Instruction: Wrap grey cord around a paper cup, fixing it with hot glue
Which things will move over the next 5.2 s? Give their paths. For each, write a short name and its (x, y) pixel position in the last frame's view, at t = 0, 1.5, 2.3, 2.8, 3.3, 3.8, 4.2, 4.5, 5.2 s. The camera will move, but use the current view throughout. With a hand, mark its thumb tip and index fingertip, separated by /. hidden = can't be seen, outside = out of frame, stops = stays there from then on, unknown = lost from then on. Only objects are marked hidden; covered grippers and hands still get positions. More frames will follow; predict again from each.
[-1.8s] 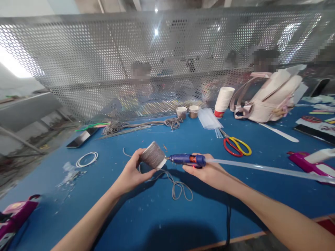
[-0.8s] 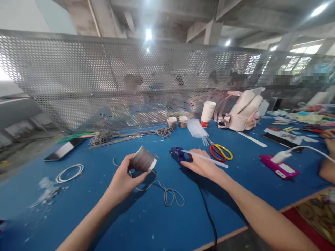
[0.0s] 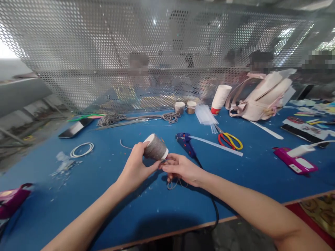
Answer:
paper cup wrapped in grey cord: (156, 148) (159, 157) (158, 156) (158, 156) (157, 159) (162, 154) (161, 152) stops
loose length of grey cord: (172, 183) (174, 178) stops
left hand: (158, 159)/(153, 146) (162, 165)/(159, 153) (161, 165)/(158, 151) (159, 162)/(158, 154) (151, 155)/(148, 165) (153, 153)/(155, 147) (162, 164)/(157, 147) (161, 164)/(156, 144) (161, 164)/(155, 151)
right hand: (161, 169)/(161, 161) (169, 162)/(171, 166) (171, 160)/(171, 163) (169, 161)/(171, 164) (165, 168)/(167, 158) (164, 166)/(167, 153) (167, 162)/(166, 151) (169, 165)/(165, 150) (168, 162)/(165, 154)

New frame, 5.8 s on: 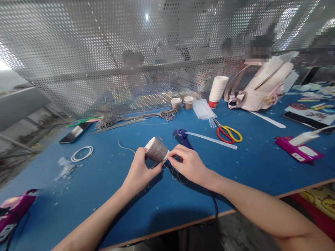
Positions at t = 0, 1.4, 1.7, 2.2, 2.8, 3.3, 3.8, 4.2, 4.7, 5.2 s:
paper cup wrapped in grey cord: (157, 150) (149, 146) (149, 146) (149, 146) (151, 146) stops
blue hot glue gun: (181, 135) (179, 136) (180, 134) (183, 142) (181, 157) (178, 161) (179, 160) (179, 160) (181, 160) (179, 162)
left hand: (160, 161)/(153, 156) (153, 153)/(147, 150) (153, 154)/(146, 150) (153, 153)/(147, 151) (156, 155)/(148, 152) stops
right hand: (170, 158)/(169, 162) (179, 143)/(178, 142) (181, 143)/(177, 141) (180, 148)/(180, 152) (179, 162)/(182, 164) (178, 166)/(178, 165) (178, 166)/(179, 166) stops

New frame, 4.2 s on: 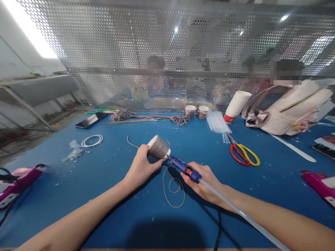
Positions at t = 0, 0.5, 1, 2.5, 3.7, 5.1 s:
paper cup wrapped in grey cord: (159, 148) (160, 147) (160, 148) (159, 148) (159, 148) (155, 141)
blue hot glue gun: (185, 169) (186, 170) (184, 172) (191, 161) (189, 165) (194, 147)
left hand: (163, 158)/(153, 155) (163, 158)/(153, 155) (162, 159)/(153, 155) (161, 160)/(155, 153) (161, 160)/(155, 153) (157, 155)/(150, 148)
right hand: (183, 175)/(185, 175) (184, 175)/(186, 175) (183, 176)/(186, 177) (188, 166)/(197, 173) (187, 171)/(195, 177) (200, 161)/(208, 163)

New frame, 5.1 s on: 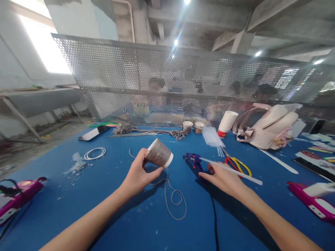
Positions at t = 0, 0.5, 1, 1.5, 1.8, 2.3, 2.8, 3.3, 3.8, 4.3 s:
paper cup wrapped in grey cord: (159, 154) (165, 158) (168, 168) (169, 172) (168, 171) (168, 171) (166, 172) (166, 170) (166, 172) (170, 165)
loose length of grey cord: (175, 198) (176, 198) (181, 201) stops
left hand: (161, 167)/(154, 161) (164, 171)/(157, 164) (169, 181)/(162, 174) (169, 186)/(165, 177) (170, 183)/(163, 176) (169, 183)/(161, 176) (170, 182)/(160, 176) (167, 181)/(160, 175) (164, 175)/(159, 174) (161, 168)/(165, 157)
right hand: (200, 174)/(207, 177) (171, 184)/(169, 165) (179, 180)/(177, 184) (180, 179)/(179, 185) (179, 180)/(179, 185) (180, 179)/(180, 184) (178, 181)/(179, 186) (178, 179)/(179, 183) (174, 181)/(175, 173) (175, 179)/(176, 168)

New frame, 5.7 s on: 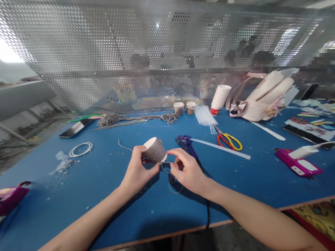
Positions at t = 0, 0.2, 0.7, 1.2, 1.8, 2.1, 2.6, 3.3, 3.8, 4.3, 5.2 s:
paper cup wrapped in grey cord: (154, 151) (149, 144) (144, 141) (148, 145) (150, 146) (150, 146) (151, 146) (150, 146) (151, 146) (152, 147) (149, 145)
blue hot glue gun: (184, 142) (184, 142) (184, 142) (187, 140) (182, 159) (181, 162) (178, 167) (182, 163) (183, 162) (185, 159) (193, 141)
loose length of grey cord: (173, 181) (163, 170) (170, 180) stops
left hand: (159, 162)/(149, 152) (154, 157)/(143, 148) (150, 152)/(136, 147) (153, 155)/(141, 149) (155, 156)/(144, 150) (156, 157)/(145, 151) (156, 157)/(146, 150) (156, 157)/(146, 150) (155, 158)/(144, 150) (154, 159)/(144, 150) (152, 158)/(139, 149)
right hand: (172, 165)/(165, 157) (167, 196)/(154, 194) (198, 157)/(197, 159) (186, 148)/(182, 147) (179, 164)/(185, 169) (177, 167)/(182, 171) (177, 170)/(182, 172) (178, 168)/(183, 170) (180, 166)/(188, 171) (181, 163)/(190, 169) (188, 146)/(188, 155)

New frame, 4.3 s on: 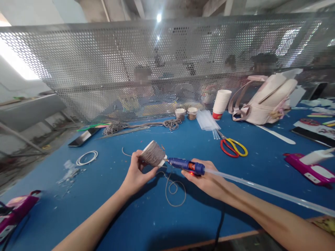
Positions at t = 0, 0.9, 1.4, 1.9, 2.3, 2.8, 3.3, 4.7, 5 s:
paper cup wrapped in grey cord: (154, 154) (152, 153) (151, 151) (154, 152) (155, 153) (159, 159) (158, 158) (156, 159) (156, 161)
blue hot glue gun: (187, 166) (195, 148) (191, 147) stops
left hand: (157, 167)/(146, 158) (155, 165)/(142, 157) (156, 162)/(142, 155) (158, 166)/(146, 156) (159, 165)/(150, 157) (163, 170)/(154, 162) (162, 169)/(152, 161) (156, 167)/(149, 161) (152, 161)/(148, 161)
right hand: (183, 170)/(193, 177) (190, 153)/(191, 162) (192, 153)/(193, 153) (163, 172)/(164, 153) (167, 166)/(168, 168) (170, 164)/(169, 167) (171, 165)/(170, 166) (168, 166)/(171, 166) (167, 166)/(170, 166)

